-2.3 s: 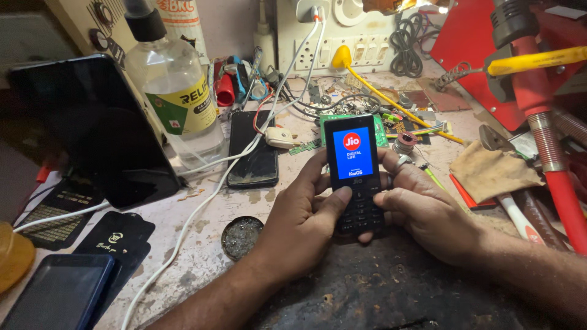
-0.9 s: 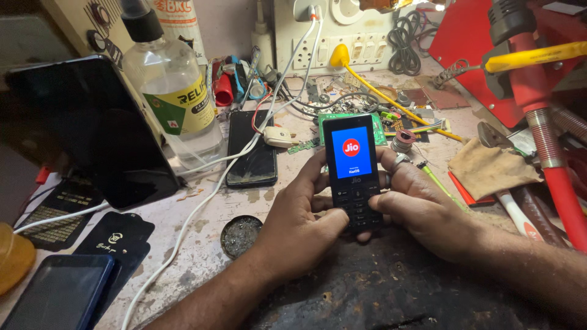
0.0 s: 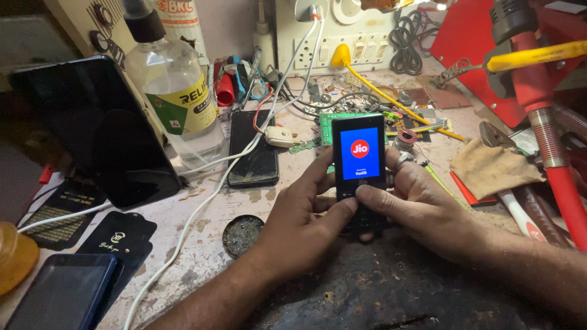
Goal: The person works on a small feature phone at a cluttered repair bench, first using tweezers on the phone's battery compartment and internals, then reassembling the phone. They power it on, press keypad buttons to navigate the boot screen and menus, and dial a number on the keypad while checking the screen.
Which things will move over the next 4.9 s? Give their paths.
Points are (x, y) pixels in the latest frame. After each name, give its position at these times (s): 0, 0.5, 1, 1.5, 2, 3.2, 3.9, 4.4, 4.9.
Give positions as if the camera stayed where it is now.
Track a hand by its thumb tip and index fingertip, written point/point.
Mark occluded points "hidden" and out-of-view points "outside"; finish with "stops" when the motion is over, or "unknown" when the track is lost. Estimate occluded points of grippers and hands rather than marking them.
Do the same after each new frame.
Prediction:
left hand: (350, 206)/(337, 141) (354, 211)/(339, 146) (352, 210)/(338, 145) (344, 212)/(344, 144) (350, 213)/(340, 143) (354, 208)/(341, 144) (351, 207)/(343, 155) (349, 207)/(349, 153) (349, 207)/(345, 150)
right hand: (364, 190)/(345, 158) (384, 165)/(349, 162) (365, 197)/(343, 172) (374, 207)/(343, 161) (375, 208)/(348, 162) (370, 206)/(345, 156) (367, 206)/(342, 169) (368, 207)/(344, 172) (368, 207)/(345, 168)

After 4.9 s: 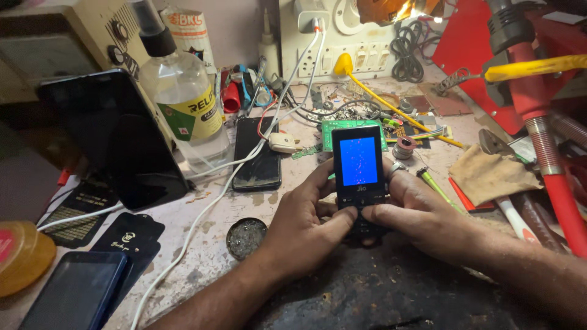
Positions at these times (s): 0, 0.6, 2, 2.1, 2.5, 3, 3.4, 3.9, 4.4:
right hand: (369, 211)/(347, 172) (372, 210)/(350, 174) (371, 211)/(350, 174) (372, 212)/(349, 175) (374, 210)/(353, 175) (368, 209)/(347, 162) (368, 210)/(347, 158) stops

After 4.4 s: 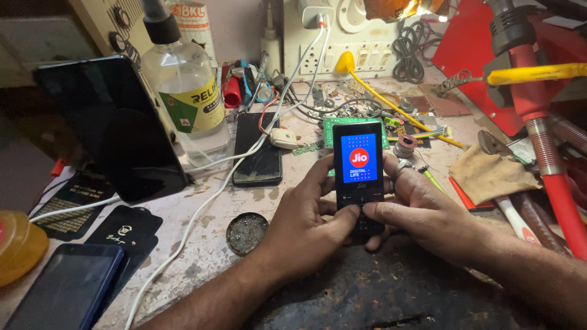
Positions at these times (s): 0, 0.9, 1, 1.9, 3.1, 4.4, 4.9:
left hand: (353, 208)/(346, 153) (354, 209)/(344, 151) (354, 209)/(344, 151) (343, 216)/(348, 152) stops

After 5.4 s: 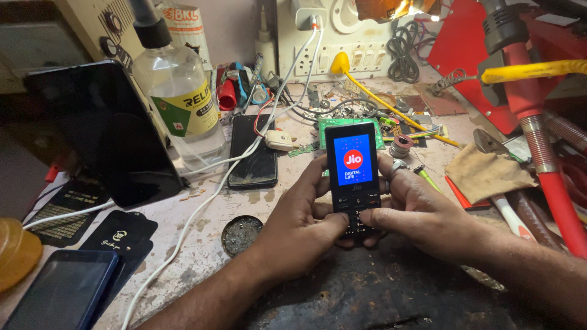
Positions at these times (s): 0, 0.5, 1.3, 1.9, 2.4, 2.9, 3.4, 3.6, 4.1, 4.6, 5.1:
right hand: (369, 216)/(350, 155) (368, 216)/(349, 155) (368, 214)/(349, 155) (369, 217)/(349, 156) (369, 216)/(347, 157) (368, 215)/(348, 156) (369, 214)/(347, 158) (369, 215)/(347, 157) (376, 204)/(350, 155) (375, 211)/(346, 161) (377, 214)/(349, 163)

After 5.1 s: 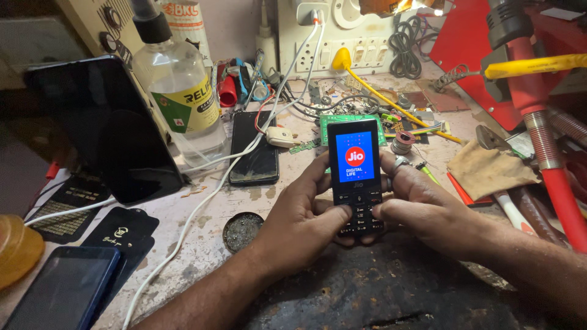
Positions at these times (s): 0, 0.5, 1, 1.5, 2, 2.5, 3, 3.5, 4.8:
left hand: (345, 209)/(341, 144) (350, 199)/(344, 147) (353, 205)/(344, 148) (356, 206)/(348, 149) (357, 201)/(348, 148) (357, 202)/(347, 148) (358, 207)/(347, 150) stops
right hand: (379, 211)/(350, 160) (378, 203)/(349, 158) (376, 202)/(351, 154) (377, 197)/(352, 152) (370, 196)/(346, 152) stops

